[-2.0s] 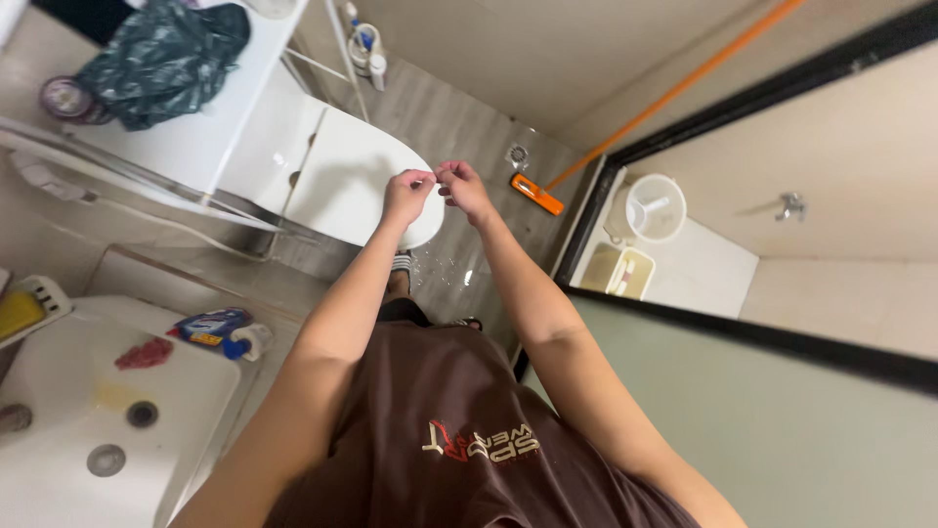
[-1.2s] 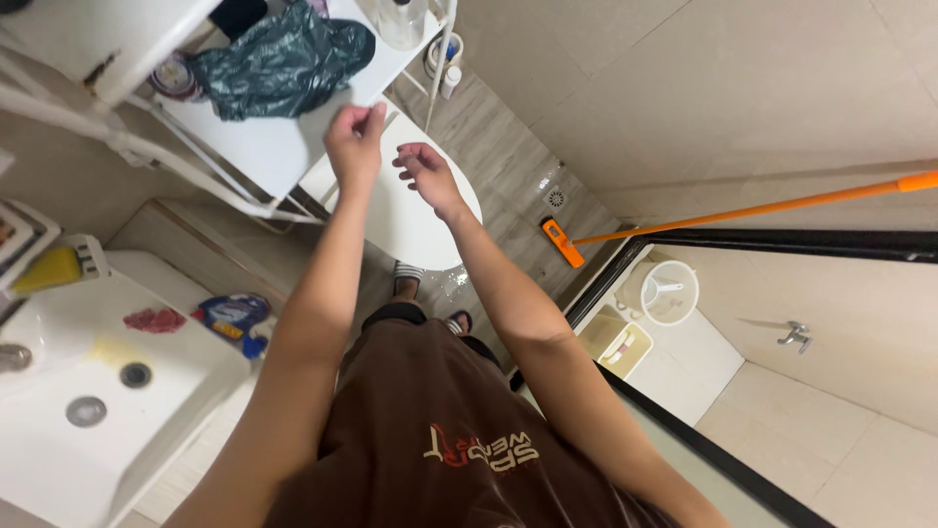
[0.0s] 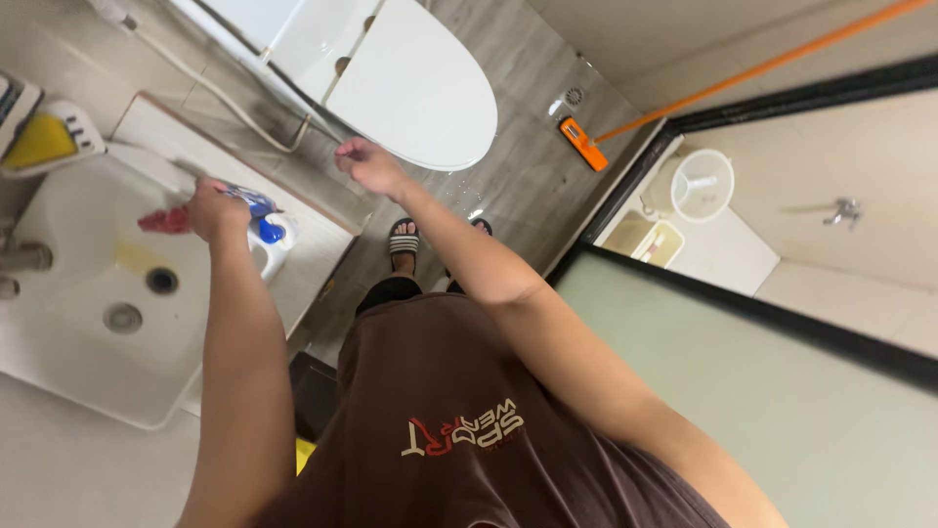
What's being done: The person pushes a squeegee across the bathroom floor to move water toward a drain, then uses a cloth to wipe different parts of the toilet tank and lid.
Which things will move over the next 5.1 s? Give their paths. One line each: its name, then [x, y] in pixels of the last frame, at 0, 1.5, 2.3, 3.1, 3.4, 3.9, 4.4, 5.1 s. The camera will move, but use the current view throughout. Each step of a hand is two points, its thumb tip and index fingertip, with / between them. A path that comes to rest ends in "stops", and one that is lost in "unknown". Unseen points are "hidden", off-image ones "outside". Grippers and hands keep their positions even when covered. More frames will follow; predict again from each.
blue cleaner pouch with red spout: [246, 202] [669, 249] [644, 29] [601, 95] [521, 164] [435, 163] [392, 335] [438, 313]
left hand: [231, 200]/[217, 186] [644, 258]/[628, 256] [633, 53]/[617, 59] [608, 108]/[592, 111] [533, 161]/[526, 157] [456, 160]/[443, 161] [408, 323]/[398, 323] [443, 293]/[441, 294]
right hand: [339, 164]/[338, 157] [681, 257]/[662, 263] [672, 19]/[663, 30] [625, 85]/[628, 90] [535, 156]/[535, 149] [449, 159]/[459, 153] [393, 339]/[396, 322] [435, 317]/[432, 297]

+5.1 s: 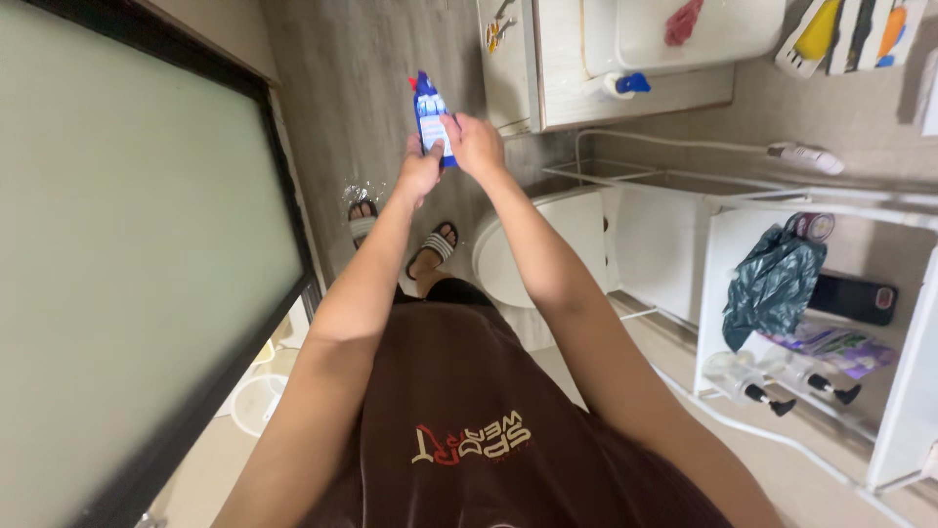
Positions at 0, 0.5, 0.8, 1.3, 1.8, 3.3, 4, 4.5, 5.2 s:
blue cleaner pouch with red spout: [431, 119] [571, 139] [656, 163] [762, 245] [759, 225] hidden hidden hidden hidden
orange long-handled squeegee: outside outside outside outside outside [374, 514] [347, 360] [239, 181] [248, 192]
left hand: [441, 141]/[435, 137] [555, 144]/[550, 105] [641, 173]/[643, 144] [720, 251]/[744, 239] [716, 233]/[725, 214] [354, 429]/[357, 428] [320, 249]/[331, 254] [203, 18]/[223, 35] [228, 49]/[221, 52]
right hand: [442, 117]/[456, 132] [569, 148]/[570, 158] [635, 185]/[641, 178] [718, 245]/[735, 249] [731, 226]/[766, 237] outside [294, 259]/[307, 254] outside outside

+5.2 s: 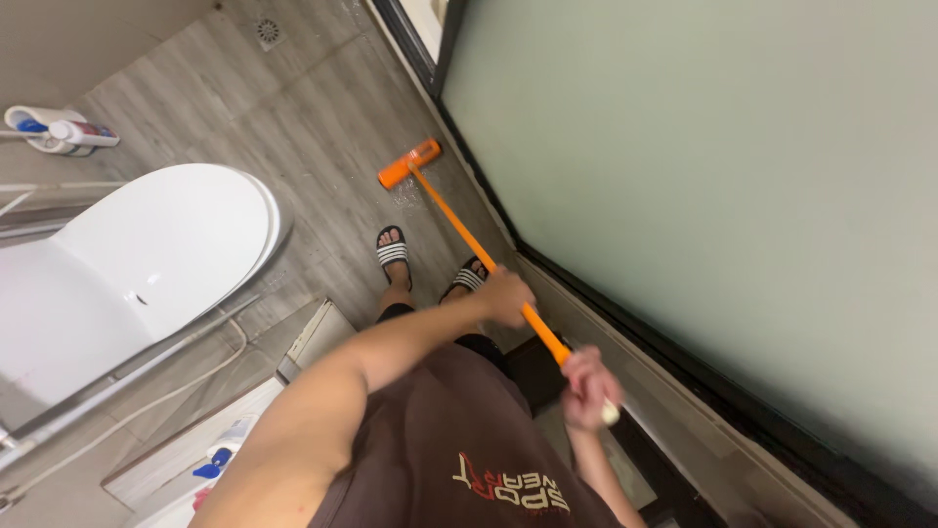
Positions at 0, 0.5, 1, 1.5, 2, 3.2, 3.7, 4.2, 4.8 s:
orange long-handled squeegee: [478, 249] [234, 211] outside outside outside outside outside outside outside
left hand: [521, 319]/[526, 314] [406, 248]/[412, 240] [299, 64]/[292, 63] outside outside outside outside outside [187, 85]/[184, 90]
right hand: [585, 377]/[577, 389] [380, 278]/[402, 289] outside outside outside outside outside outside outside

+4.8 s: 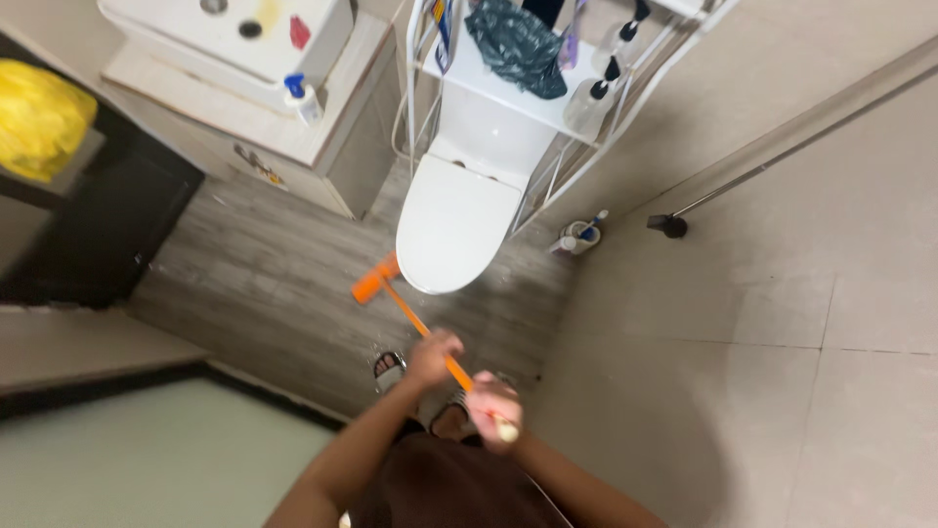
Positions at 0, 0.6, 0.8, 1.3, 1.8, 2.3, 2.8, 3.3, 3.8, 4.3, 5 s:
orange long-handled squeegee: [422, 329] [378, 268] [374, 220] [371, 217] [387, 190] [387, 121] [340, 118] [331, 134] [325, 178] [351, 153] [328, 168]
left hand: [456, 355]/[456, 351] [403, 309]/[402, 300] [403, 266]/[405, 256] [412, 250]/[396, 250] [427, 203]/[411, 214] [431, 147]/[413, 153] [374, 163]/[357, 162] [339, 185]/[329, 174] [314, 227]/[310, 221] [372, 200]/[373, 189] [325, 223]/[332, 219]
right hand: [470, 406]/[474, 409] [362, 351]/[374, 356] [356, 274]/[362, 283] [364, 228]/[373, 245] [398, 177]/[409, 185] [395, 93]/[392, 110] [255, 147]/[274, 148] [208, 201]/[231, 203] [193, 281]/[197, 277] [254, 205]/[276, 205] [203, 209]/[207, 226]

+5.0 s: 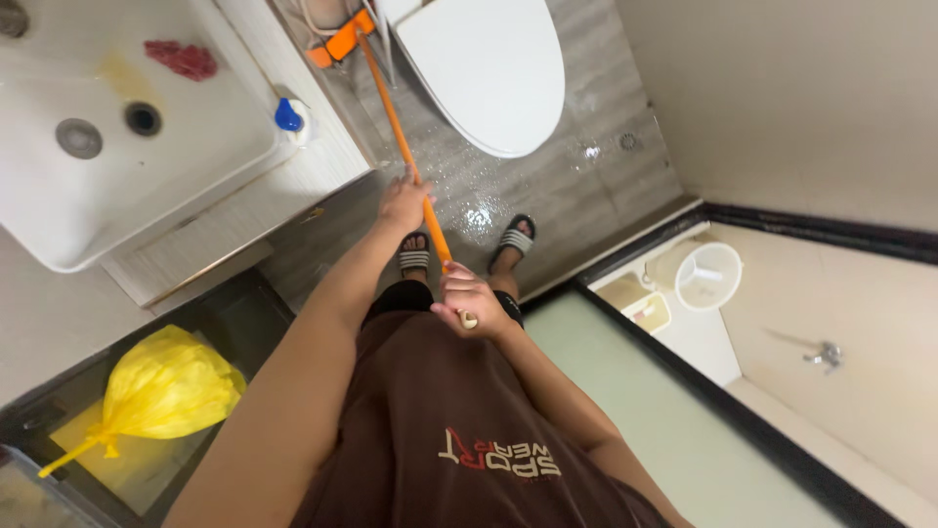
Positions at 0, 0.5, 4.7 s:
orange long-handled squeegee: [407, 158] [400, 129] [371, 59]
left hand: [433, 200]/[430, 191] [432, 134]/[430, 146] [396, 45]/[389, 41]
right hand: [435, 307]/[458, 312] [439, 239]/[436, 225] [364, 39]/[380, 57]

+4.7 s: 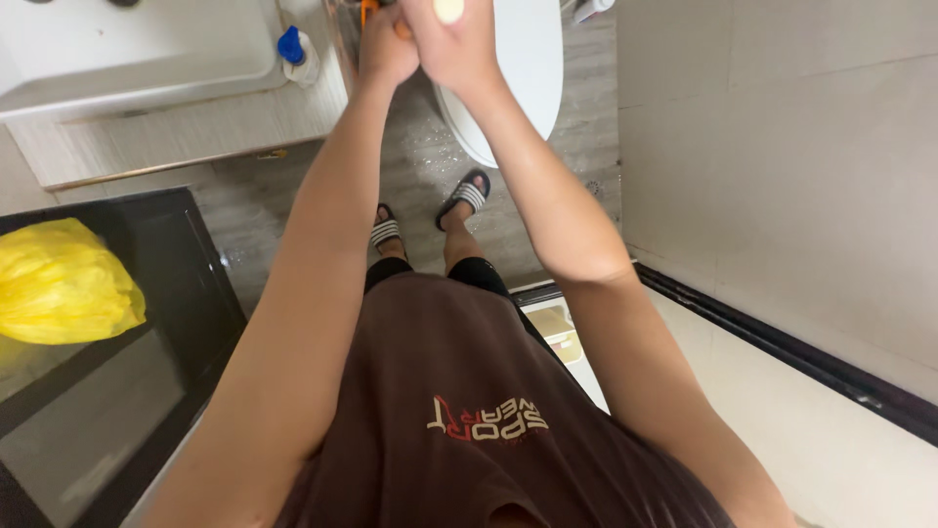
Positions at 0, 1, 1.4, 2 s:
orange long-handled squeegee: [399, 21] [498, 144] [517, 189] [584, 184]
left hand: [421, 18]/[415, 11] [500, 134]/[493, 137] [524, 175]/[516, 184] [550, 145]/[546, 168]
right hand: [410, 0]/[418, 23] [557, 251]/[590, 233] [607, 282]/[641, 258] [682, 310]/[702, 277]

